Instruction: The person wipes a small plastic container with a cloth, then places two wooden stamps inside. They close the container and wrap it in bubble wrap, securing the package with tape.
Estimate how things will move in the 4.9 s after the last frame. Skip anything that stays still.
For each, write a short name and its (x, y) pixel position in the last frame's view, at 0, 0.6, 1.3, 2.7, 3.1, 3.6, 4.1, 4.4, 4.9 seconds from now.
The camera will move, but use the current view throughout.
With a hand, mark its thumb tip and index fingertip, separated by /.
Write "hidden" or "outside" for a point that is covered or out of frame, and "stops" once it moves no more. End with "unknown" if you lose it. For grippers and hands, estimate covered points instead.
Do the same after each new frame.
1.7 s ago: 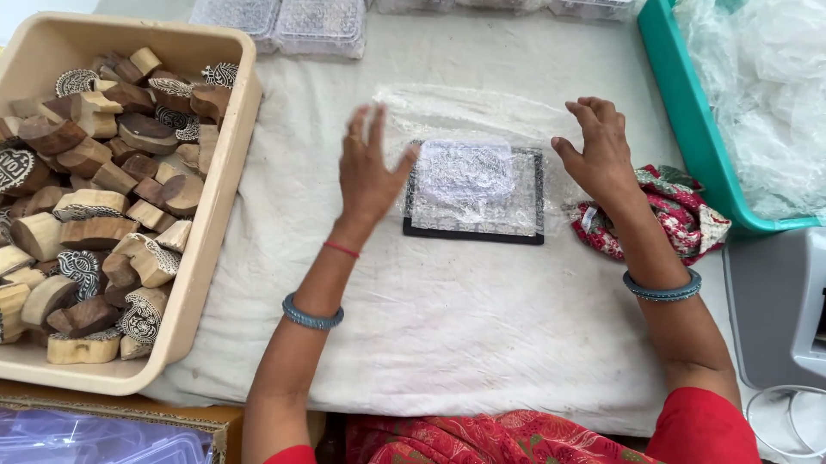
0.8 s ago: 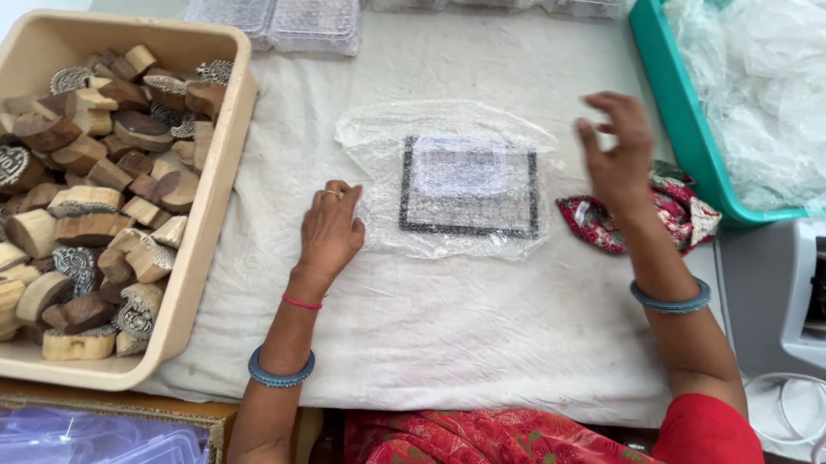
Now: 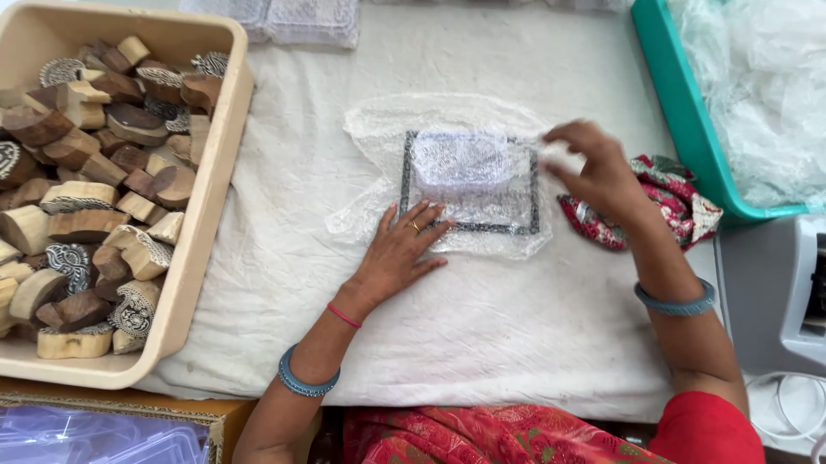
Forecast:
bubble wrap sheet: (449, 173) (447, 164) (445, 168) (452, 150) (435, 155) (444, 157) (455, 160) stops
left hand: (446, 263)/(450, 221) (429, 230)/(439, 218) (424, 221)/(431, 218) (368, 89)/(366, 89) (359, 80)/(344, 32) (459, 200)/(430, 124) (455, 213)/(425, 125) (451, 218)/(426, 123) (457, 202)/(447, 117)
right hand: (547, 158)/(550, 135) (530, 236)/(521, 224) (534, 225)/(523, 213) (542, 91)/(568, 73) (479, 157)/(483, 109) (465, 207)/(499, 135) (552, 191)/(565, 166) (467, 196)/(482, 122) (467, 205)/(488, 119)

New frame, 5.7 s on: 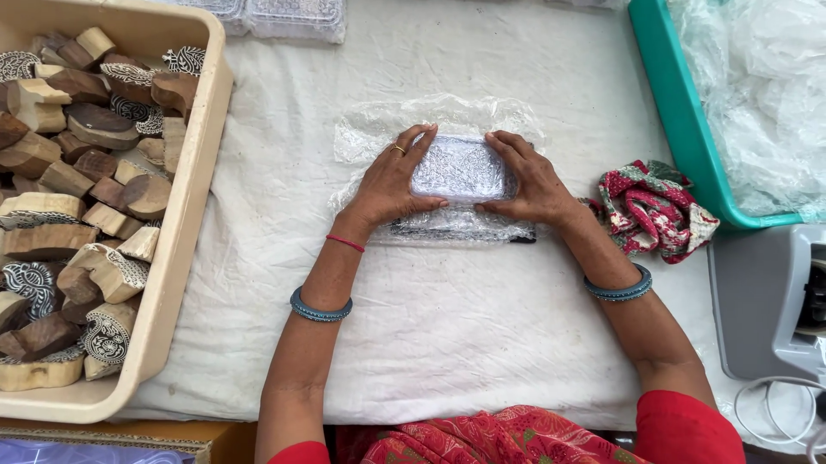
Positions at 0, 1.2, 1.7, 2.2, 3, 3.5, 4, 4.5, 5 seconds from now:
bubble wrap sheet: (445, 168) (451, 162) (449, 167) (455, 156) (456, 150) stops
left hand: (449, 217)/(438, 128) (363, 127)/(380, 126) (336, 127)/(311, 89) (421, 245)/(439, 196) (343, 122)/(339, 114) (345, 153)/(344, 151) (328, 150)/(303, 102) (476, 208)/(471, 155) (475, 199)/(454, 144)
right hand: (479, 212)/(487, 134) (548, 130)/(523, 157) (497, 242)/(490, 190) (490, 214)/(490, 201) (487, 157)/(488, 147) (488, 153)/(492, 148) (487, 154)/(494, 151) (489, 153)/(498, 153) (530, 147)/(540, 132)

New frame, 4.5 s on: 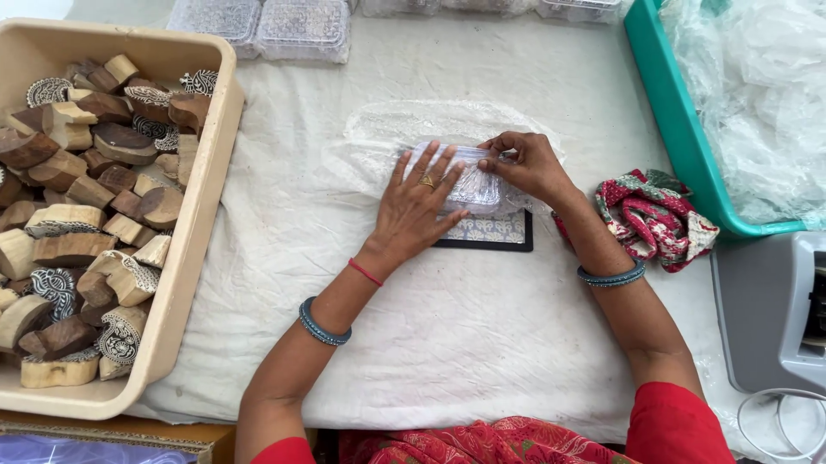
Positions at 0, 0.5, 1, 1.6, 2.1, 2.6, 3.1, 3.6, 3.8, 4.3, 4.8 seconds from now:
bubble wrap sheet: (448, 160) (445, 158) (441, 158) (433, 154) (431, 166) (442, 169) stops
left hand: (469, 214)/(464, 164) (469, 206)/(448, 155) (466, 203)/(447, 156) (465, 198)/(447, 155) (466, 203)/(434, 159) (462, 204)/(418, 177) (458, 206)/(434, 168) (461, 207)/(444, 174) (461, 189)/(449, 162) (451, 179)/(442, 175) (444, 179)/(443, 178)
right hand: (482, 163)/(491, 163) (520, 156)/(530, 142) (535, 179)/(541, 149) (459, 120)/(466, 110) (456, 164)/(455, 158) (451, 201)/(442, 183) (501, 196)/(505, 183) (495, 176)/(493, 165) (496, 156)/(498, 156) (486, 179)/(487, 162) (486, 181)/(487, 170)

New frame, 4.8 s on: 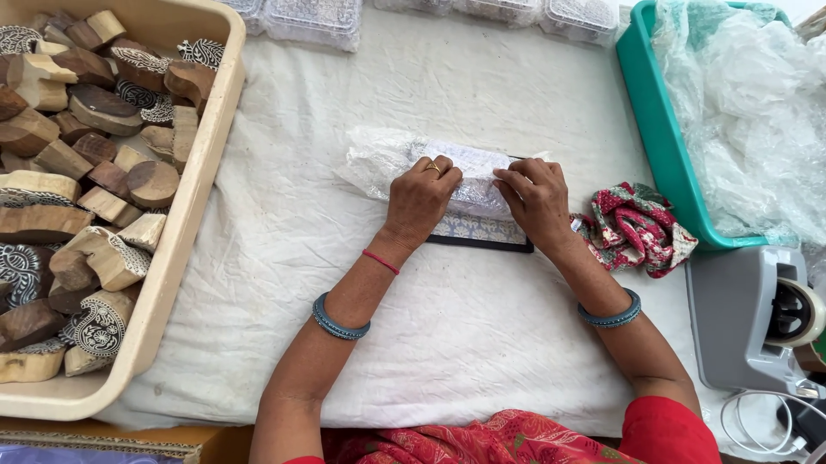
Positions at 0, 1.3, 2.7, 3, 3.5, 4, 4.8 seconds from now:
left hand: (454, 179)/(454, 178) (472, 213)/(464, 189) (467, 192)/(462, 173) (457, 182)/(458, 183) (444, 183)/(448, 180) (432, 203)/(431, 187) (400, 203)/(390, 168)
right hand: (495, 185)/(497, 174) (501, 196)/(504, 189) (479, 188)/(483, 179) (479, 188)/(482, 180) (479, 185)/(483, 179) (487, 193)/(485, 184) (450, 217)/(447, 174)

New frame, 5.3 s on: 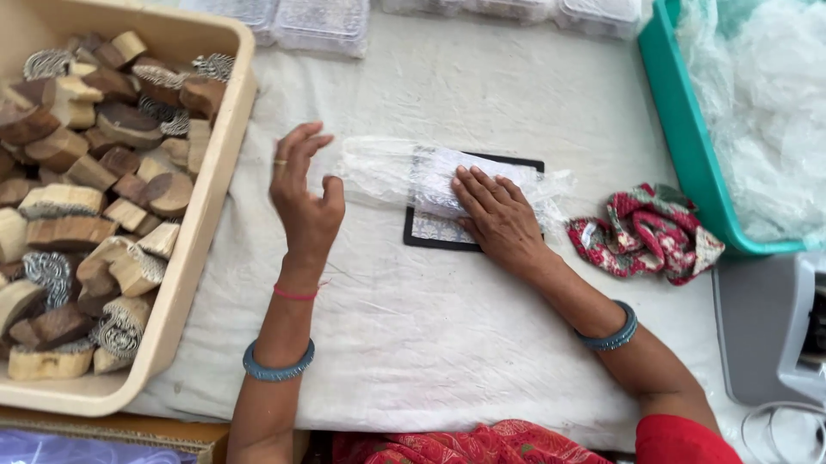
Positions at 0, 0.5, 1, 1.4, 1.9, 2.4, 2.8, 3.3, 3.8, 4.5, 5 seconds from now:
left hand: (337, 182)/(345, 151) (463, 204)/(477, 179) (469, 214)/(473, 180) (468, 214)/(472, 180) (468, 215)/(472, 182) (467, 213)/(471, 180) (468, 212)/(470, 179) (468, 213)/(472, 180) (469, 212)/(472, 180) (459, 203)/(484, 187) (471, 212)/(474, 175)
right hand: (459, 219)/(454, 180) (498, 215)/(496, 179) (597, 188)/(596, 182) (570, 206)/(572, 203) (562, 207)/(548, 193) (562, 191)/(570, 200) (544, 180)/(541, 167) (575, 204)/(585, 202) (535, 204)/(529, 192) (492, 221)/(496, 184) (501, 213)/(497, 181)

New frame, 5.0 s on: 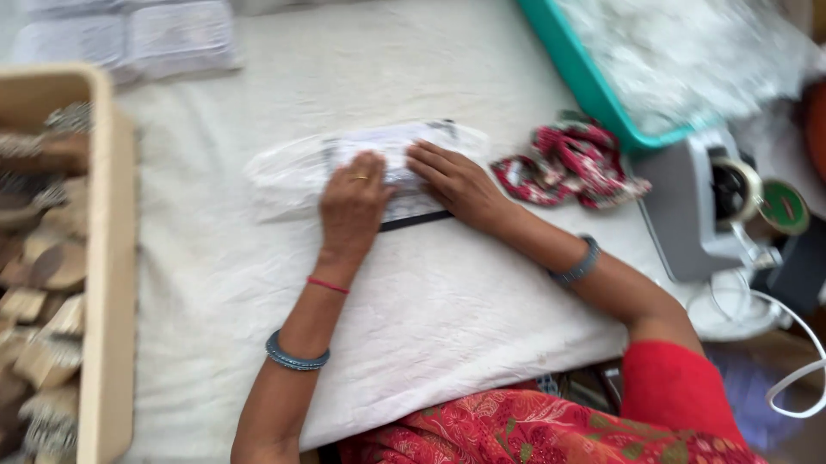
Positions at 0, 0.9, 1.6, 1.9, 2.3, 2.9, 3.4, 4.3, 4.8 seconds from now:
small clear plastic container with stamps: (383, 160) (405, 158) (396, 172) (400, 171) (396, 167) (392, 165) (381, 164) (364, 175) (364, 174)
bubble wrap sheet: (369, 165) (383, 163) (373, 175) (380, 173) (377, 171) (373, 168) (365, 171) (351, 176) (350, 176)
strip of clear tape: hidden hidden (760, 248) (764, 251) (777, 264) (759, 286) (584, 205) (374, 169) (372, 172)
left hand: (398, 193)/(388, 156) (400, 186)/(394, 164) (397, 193)/(384, 175) (396, 197)/(386, 176) (391, 203)/(381, 180) (388, 204)/(375, 179) (375, 198)/(367, 173) (372, 202)/(365, 177) (367, 198)/(366, 179)
right hand: (427, 185)/(412, 156) (492, 214)/(488, 185) (778, 256)/(771, 255) (777, 263)/(773, 264) (801, 279)/(788, 288) (759, 295)/(756, 300) (592, 210)/(594, 207) (376, 165)/(387, 171) (377, 171)/(388, 172)

